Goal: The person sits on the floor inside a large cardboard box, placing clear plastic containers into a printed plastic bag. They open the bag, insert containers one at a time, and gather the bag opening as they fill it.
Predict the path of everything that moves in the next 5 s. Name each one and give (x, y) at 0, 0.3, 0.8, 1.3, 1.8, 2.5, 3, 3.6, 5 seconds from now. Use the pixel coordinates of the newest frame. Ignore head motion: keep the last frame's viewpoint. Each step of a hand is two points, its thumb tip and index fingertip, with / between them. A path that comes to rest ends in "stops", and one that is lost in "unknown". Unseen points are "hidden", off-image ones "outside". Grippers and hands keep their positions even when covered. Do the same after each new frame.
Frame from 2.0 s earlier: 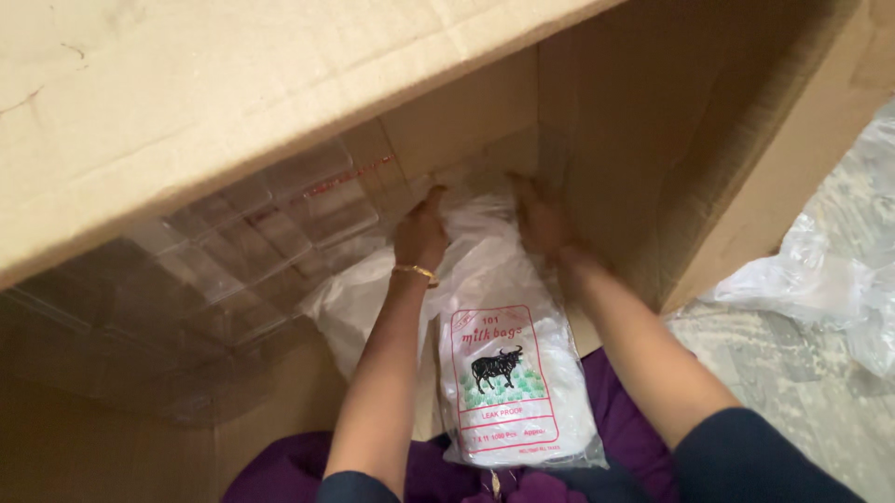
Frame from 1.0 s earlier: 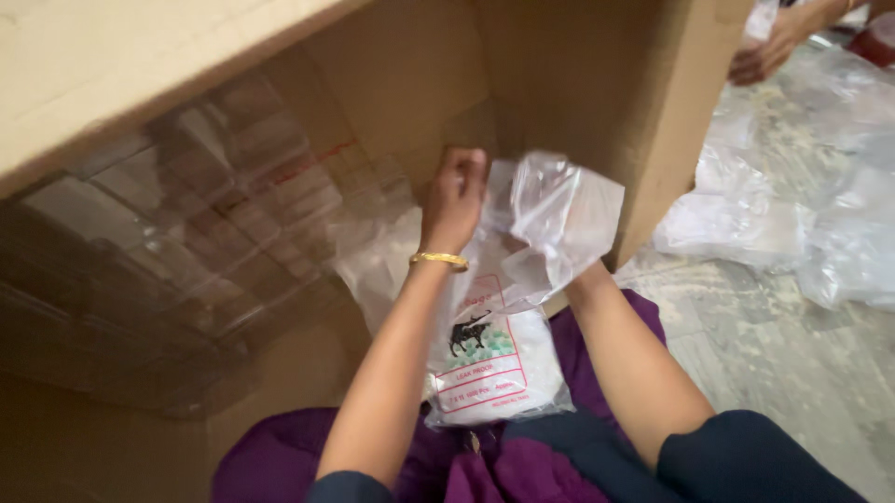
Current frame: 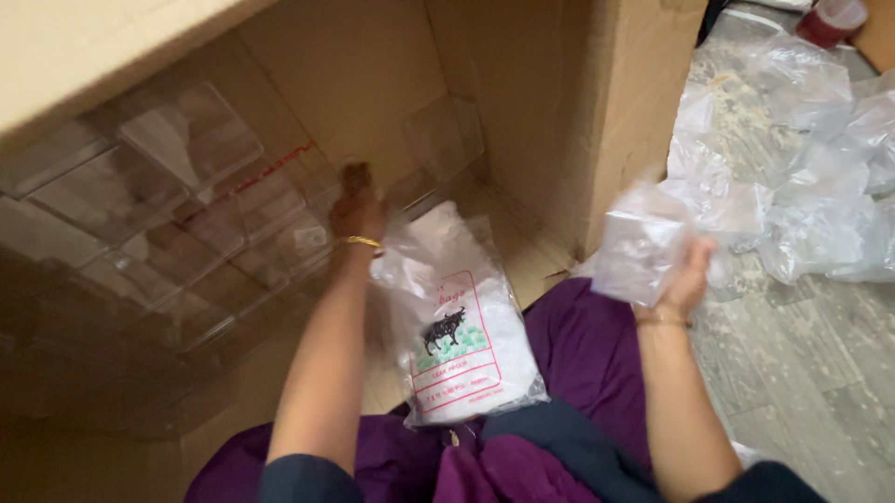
clear square plastic container: (643, 251) (684, 274) (729, 202) (729, 202) (729, 202) (729, 202) (729, 202) (729, 202) hidden
clear square plastic container: (355, 198) (356, 199) (359, 199) hidden hidden hidden (423, 245) (497, 244) (711, 206)
thin clear plastic bag: (646, 249) (684, 274) (725, 201) (725, 201) (725, 201) (725, 201) (725, 201) (725, 201) hidden
thin clear plastic bag: hidden (378, 267) (378, 267) (352, 303) (422, 291) (438, 323) (421, 300) (475, 278) (709, 204)
left hand: (392, 195)/(368, 156) (344, 209)/(331, 170) (355, 210)/(330, 179) (410, 205)/(404, 188) (413, 221)/(420, 212) (398, 225)/(418, 236) (403, 259)/(390, 256) (461, 215)/(468, 216) (555, 212)/(560, 214)
right hand: (708, 238)/(678, 212) (742, 296)/(706, 306) (697, 182)/(697, 179) (522, 215)/(518, 199) (450, 230)/(446, 229) (456, 212)/(451, 227) (469, 233)/(449, 207) (531, 202)/(509, 198) (718, 232)/(722, 233)

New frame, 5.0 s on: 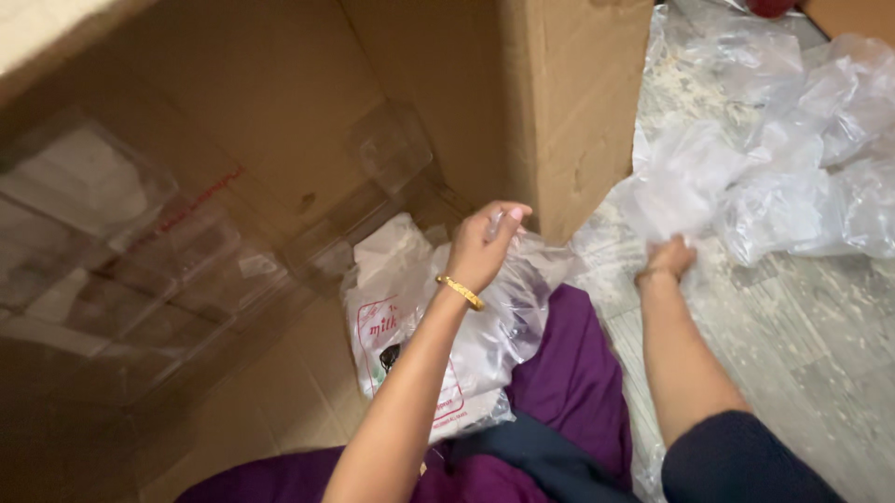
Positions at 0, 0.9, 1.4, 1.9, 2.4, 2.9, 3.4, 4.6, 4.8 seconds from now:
clear square plastic container: (682, 184) (716, 112) stops
clear square plastic container: (392, 144) (392, 144) (392, 144) (395, 152) (484, 181) (552, 181) (562, 352) (657, 158) (657, 158)
thin clear plastic bag: (680, 184) (716, 112) stops
thin clear plastic bag: (510, 300) (465, 277) (450, 288) (423, 236) (495, 230) (560, 239) (552, 300) (651, 163) (651, 163)
thin clear plastic bag: hidden hidden hidden hidden hidden hidden hidden (412, 254) (433, 267)
left hand: (519, 211)/(525, 212) (467, 190)/(471, 180) (379, 178)/(392, 194) (378, 165)/(371, 170) (428, 154)/(434, 156) (480, 127)/(489, 131) (565, 136)/(542, 148) (461, 130)/(462, 150) (455, 171)/(459, 178)
right hand: (691, 212)/(696, 211) (491, 205)/(487, 197) (478, 172)/(471, 190) (411, 132)/(414, 133) (547, 152)/(534, 136) (623, 108)/(590, 102) (582, 243)/(541, 260) (473, 216)/(471, 190) (483, 214)/(477, 203)

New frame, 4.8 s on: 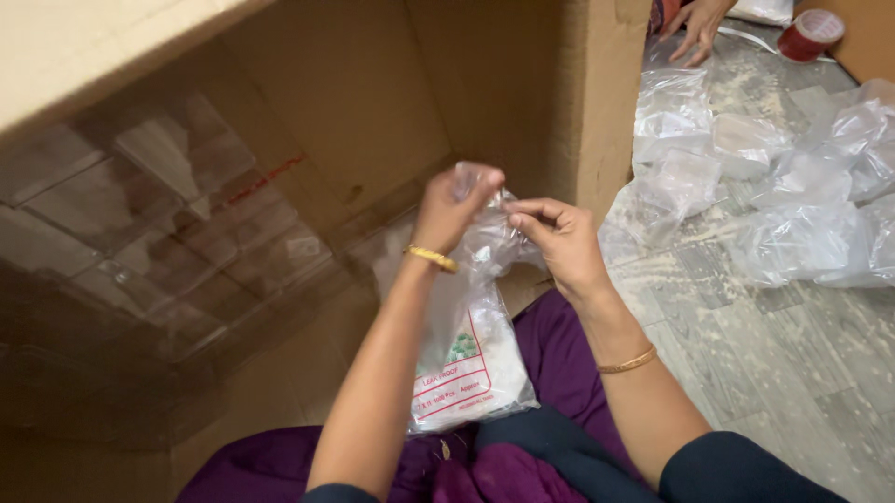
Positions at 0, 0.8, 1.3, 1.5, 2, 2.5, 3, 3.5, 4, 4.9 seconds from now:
clear square plastic container: hidden (450, 193) (450, 193) (453, 203) (456, 194) (444, 150) (533, 170) (543, 180) (502, 369) (691, 198)
thin clear plastic bag: (464, 265) (460, 295) (449, 264) (448, 261) (454, 243) (442, 219) (526, 219) (529, 223) (503, 327) (684, 204)
left hand: (494, 176)/(496, 184) (430, 216)/(438, 224) (443, 212)/(428, 214) (455, 220)/(443, 224) (425, 197)/(427, 206) (392, 150)/(388, 123) (517, 160)/(524, 153) (487, 115)/(461, 122) (512, 118)/(489, 121) (446, 146)/(457, 126)
right hand: (516, 220)/(510, 209) (502, 221)/(496, 235) (465, 178)/(461, 171) (471, 194)/(466, 184) (488, 168)/(481, 151) (502, 129)/(492, 124) (585, 129)/(526, 126) (629, 143)/(571, 128) (544, 248)/(486, 229) (715, 176)/(726, 182)

